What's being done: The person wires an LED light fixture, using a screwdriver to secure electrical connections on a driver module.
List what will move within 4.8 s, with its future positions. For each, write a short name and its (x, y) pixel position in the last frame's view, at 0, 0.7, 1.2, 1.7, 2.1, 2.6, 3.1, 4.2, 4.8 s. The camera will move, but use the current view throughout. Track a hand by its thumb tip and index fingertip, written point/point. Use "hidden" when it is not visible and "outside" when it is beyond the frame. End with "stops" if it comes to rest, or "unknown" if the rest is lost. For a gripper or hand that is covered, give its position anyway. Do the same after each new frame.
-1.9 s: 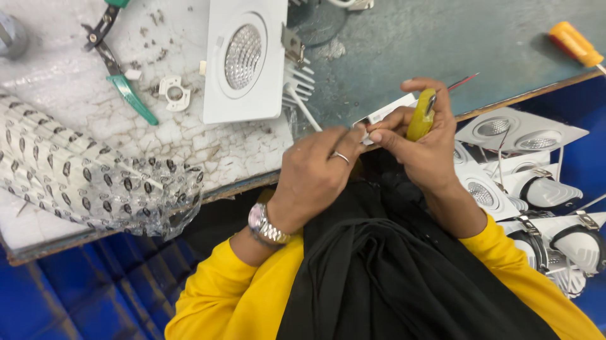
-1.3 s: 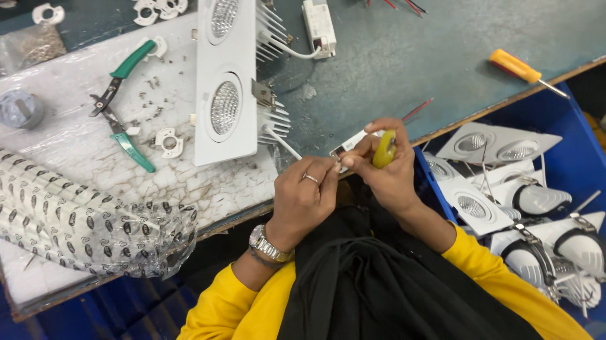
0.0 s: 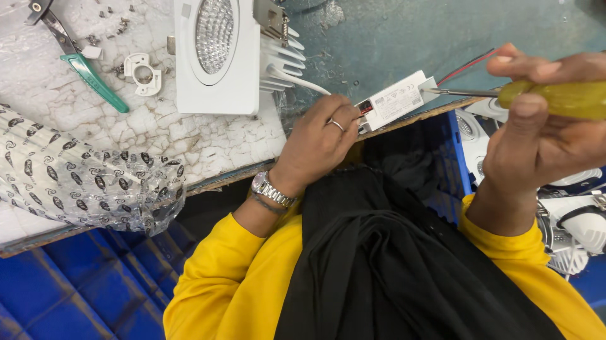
yellow-handled screwdriver: (535, 97) (498, 95) (464, 95) (458, 97) (461, 98) (471, 48) (450, 47) (436, 47) (438, 49)
left hand: (357, 124)/(355, 113) (357, 125)/(353, 110) (356, 125)/(354, 114) (357, 123)/(354, 112) (347, 124)/(349, 116) (344, 119)/(349, 113) (350, 114)/(349, 112) (351, 104)/(347, 101) (355, 106)/(346, 102)
right hand: (527, 89)/(547, 64) (487, 97)/(500, 85) (436, 101)/(483, 67) (423, 108)/(451, 74) (425, 100)/(516, 61) (506, 5)/outside outside outside outside

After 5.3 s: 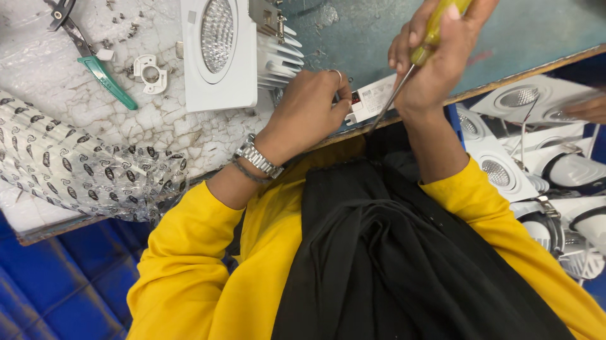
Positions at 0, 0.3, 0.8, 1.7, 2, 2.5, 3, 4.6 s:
yellow-handled screwdriver: (421, 54) (519, 62) (465, 63) (407, 91) (417, 88) (425, 96) (566, 57) hidden
left hand: (346, 100)/(344, 99) (337, 116)/(334, 104) (340, 109)/(333, 109) (341, 108)/(334, 108) (342, 104)/(335, 105) (344, 107)/(338, 106) (312, 137)/(306, 118) (351, 69)/(351, 22)
right hand: outside (516, 51)/(579, 6) (435, 75)/(526, 18) (388, 93)/(438, 58) (389, 90)/(431, 60) (394, 104)/(411, 70) (507, 33)/(497, 34) outside

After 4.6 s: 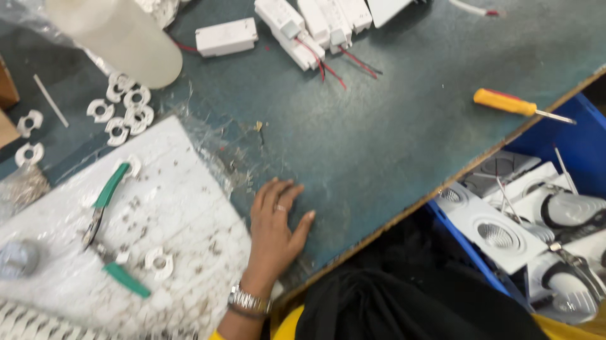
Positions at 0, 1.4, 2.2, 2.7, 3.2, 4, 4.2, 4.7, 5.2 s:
yellow-handled screwdriver: hidden (516, 52) (276, 193) (294, 136) (306, 98) (358, 161) (378, 177) (362, 193) (358, 165)
white twin-lamp LED fixture: hidden (414, 65) (179, 251) (212, 225) stops
white LED driver module: hidden hidden hidden hidden (295, 114) (327, 174) (321, 176) stops
left hand: (312, 214)/(300, 188) (315, 204)/(304, 179) outside (264, 264)/(259, 248) (256, 241)/(245, 230) (313, 208)/(311, 200) (309, 218)/(307, 212) (325, 228)/(320, 215) (302, 222)/(302, 220)
right hand: (461, 32)/(451, 26) (374, 38)/(376, 32) (238, 194)/(234, 193) unknown

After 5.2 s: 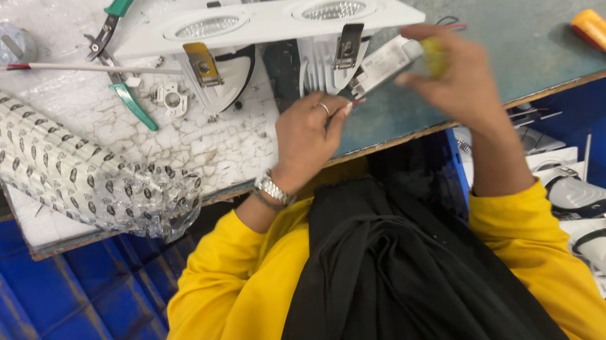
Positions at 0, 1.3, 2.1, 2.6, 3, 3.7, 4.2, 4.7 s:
yellow-handled screwdriver: (435, 59) (484, 105) (483, 102) (475, 90) (477, 85) (489, 100) (414, 100) (410, 100)
white LED driver module: (386, 64) (377, 113) (376, 115) (373, 116) (373, 115) (371, 117) stops
left hand: (344, 109)/(345, 106) (345, 125)/(339, 125) (341, 127)/(335, 125) (338, 129)/(334, 127) stops
right hand: (406, 83)/(413, 39) (477, 107)/(488, 59) (473, 102)/(545, 73) (443, 104)/(487, 68) (435, 103)/(473, 75) (471, 96)/(516, 65) (383, 107)/(457, 60) (385, 103)/(449, 58)

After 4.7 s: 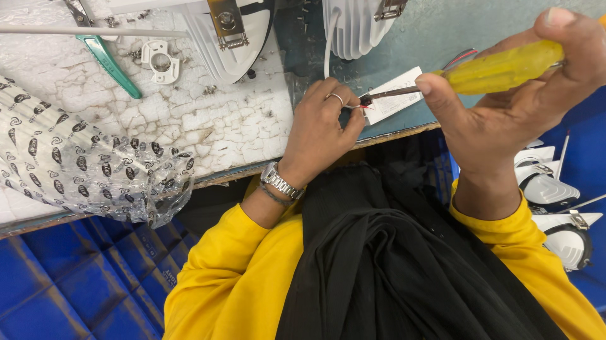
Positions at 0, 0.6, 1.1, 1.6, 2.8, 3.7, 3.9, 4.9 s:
yellow-handled screwdriver: (469, 77) (464, 81) (456, 86) (466, 45) (451, 57) (453, 54) (452, 55) (551, 82)
white LED driver module: (394, 95) (395, 95) (393, 99) (405, 94) (404, 98) (406, 97) (406, 98) (412, 96)
left hand: (355, 110)/(350, 106) (356, 109)/(352, 105) (357, 110)/(356, 106) (370, 107)/(373, 104) (379, 104)/(376, 101) (378, 112)/(370, 106) (379, 114)/(370, 107) (361, 112)/(362, 97)
right hand: (426, 78)/(551, 25) (420, 84)/(542, 33) (416, 86)/(510, 46) outside/(499, 19) outside/(478, 29) outside/(494, 22) outside/(493, 21) (598, 87)/(572, 81)

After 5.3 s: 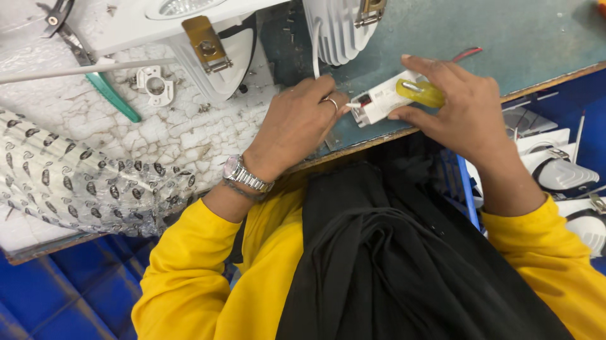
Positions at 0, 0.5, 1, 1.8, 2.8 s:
yellow-handled screwdriver: (421, 93) (540, 95) (467, 112) (471, 91) (461, 103)
right hand: (389, 113)/(406, 60) (500, 108)/(543, 50) (445, 120)/(514, 90) (435, 101)/(459, 68) (428, 110)/(431, 101)

